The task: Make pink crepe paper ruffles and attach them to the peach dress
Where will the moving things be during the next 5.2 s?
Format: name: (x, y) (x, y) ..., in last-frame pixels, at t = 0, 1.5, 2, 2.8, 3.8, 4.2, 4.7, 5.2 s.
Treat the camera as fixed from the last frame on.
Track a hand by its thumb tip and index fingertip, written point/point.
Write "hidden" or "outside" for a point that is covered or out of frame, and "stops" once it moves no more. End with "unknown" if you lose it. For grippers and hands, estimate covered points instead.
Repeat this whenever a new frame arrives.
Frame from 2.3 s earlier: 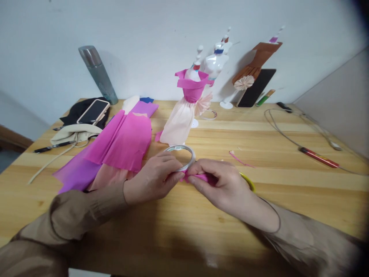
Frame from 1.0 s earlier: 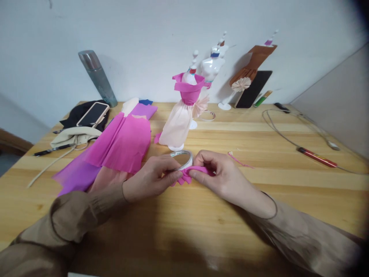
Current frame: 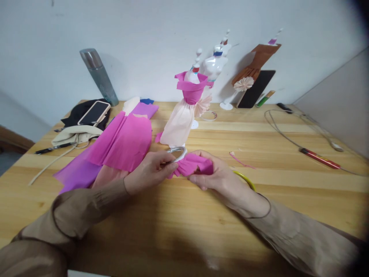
pink crepe paper ruffle strip: (191, 165) (193, 178) stops
left hand: (179, 164)/(172, 174) (184, 177)/(178, 185) (185, 177)/(179, 184) stops
right hand: (186, 176)/(188, 162) (196, 175)/(196, 178) (195, 176)/(198, 184) (191, 172)/(199, 177) (192, 175)/(195, 181) (189, 174)/(190, 180) (192, 172)/(192, 178) (190, 173)/(194, 178)

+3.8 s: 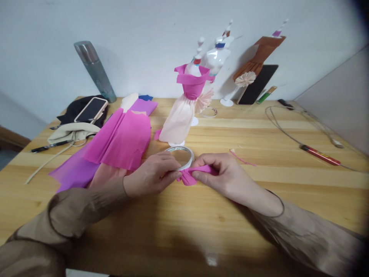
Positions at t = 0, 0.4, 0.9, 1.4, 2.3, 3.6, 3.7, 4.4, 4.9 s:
right hand: (192, 173)/(195, 179) (189, 172)/(190, 178) (192, 170)/(191, 176) (190, 171)/(194, 176) (193, 171)/(197, 178) (190, 169)/(200, 176) (194, 164)/(203, 174) (192, 170)/(192, 178) (191, 169)/(197, 175)

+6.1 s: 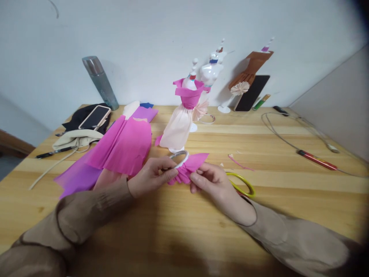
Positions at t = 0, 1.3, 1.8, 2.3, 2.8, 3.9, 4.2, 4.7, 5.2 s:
white tape roll: (176, 160) (175, 170) (175, 168) (187, 155) (201, 145) (197, 142) stops
pink crepe paper ruffle strip: (188, 168) (182, 187) (182, 183) (206, 171) (225, 167) (214, 165) (215, 168) (211, 162) (208, 164)
left hand: (182, 171)/(177, 179) (179, 186)/(171, 191) (181, 181)/(170, 189) (190, 169)/(181, 185) (199, 161)/(188, 176) (200, 160)/(189, 177) (199, 164)/(187, 180) (197, 157)/(185, 173) (196, 156)/(187, 173)
right hand: (190, 175)/(187, 180) (186, 172)/(185, 168) (183, 178)/(182, 176) (207, 165)/(196, 153) (220, 159)/(232, 167) (210, 157)/(216, 168) (200, 167)/(214, 169) (212, 152)/(215, 160) (210, 157)/(213, 166)

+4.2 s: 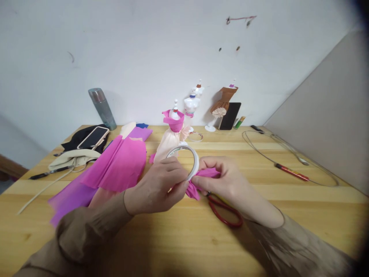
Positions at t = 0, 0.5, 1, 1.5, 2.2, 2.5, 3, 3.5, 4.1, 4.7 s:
white tape roll: (182, 164) (182, 162) (182, 162) (183, 163) (180, 157) (179, 157) (180, 162) (178, 163) (181, 165) (181, 165)
pink crepe paper ruffle strip: (197, 182) (194, 177) (192, 179) (191, 180) (188, 170) (189, 167) (192, 172) (191, 173) (192, 176) (193, 177)
left hand: (184, 179)/(174, 193) (183, 173)/(174, 187) (182, 172)/(175, 188) (184, 175)/(174, 188) (182, 169)/(177, 182) (179, 167)/(174, 178) (181, 172)/(173, 183) (181, 173)/(172, 184) (183, 175)/(173, 186) (183, 175)/(173, 185)
right hand: (184, 181)/(196, 183) (194, 168)/(198, 175) (193, 172)/(196, 180) (190, 171)/(200, 179) (189, 176)/(195, 183) (185, 179)/(188, 182) (188, 189)/(186, 186) (190, 185)/(193, 189) (191, 172)/(194, 182) (189, 174)/(193, 183)

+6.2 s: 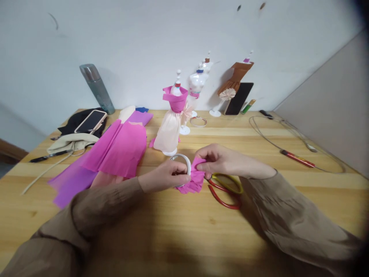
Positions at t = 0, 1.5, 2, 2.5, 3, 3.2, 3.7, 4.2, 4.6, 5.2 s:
white tape roll: (179, 169) (179, 164) (176, 162) (180, 163) (179, 160) (179, 160) (180, 162) stops
left hand: (191, 180)/(178, 181) (191, 175)/(173, 177) (188, 172)/(175, 177) (190, 173)/(170, 174) (190, 173)/(172, 174) (190, 173)/(172, 175) (190, 177)/(172, 179) (192, 174)/(170, 174) (192, 175)/(172, 177) (192, 177)/(172, 178)

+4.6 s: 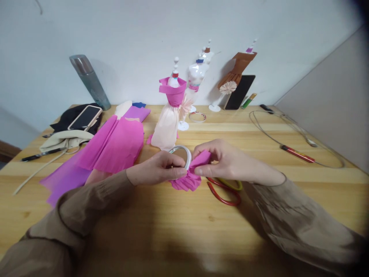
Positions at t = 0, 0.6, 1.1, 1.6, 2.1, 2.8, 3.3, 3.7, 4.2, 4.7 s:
right hand: (191, 173)/(194, 171) (189, 171)/(193, 171) (191, 167)/(200, 170) (192, 169)/(198, 170) (189, 171)/(195, 172) (188, 172)/(199, 172) (192, 164)/(199, 166) (192, 164)/(200, 167) (191, 169)/(198, 168) (191, 167)/(199, 169)

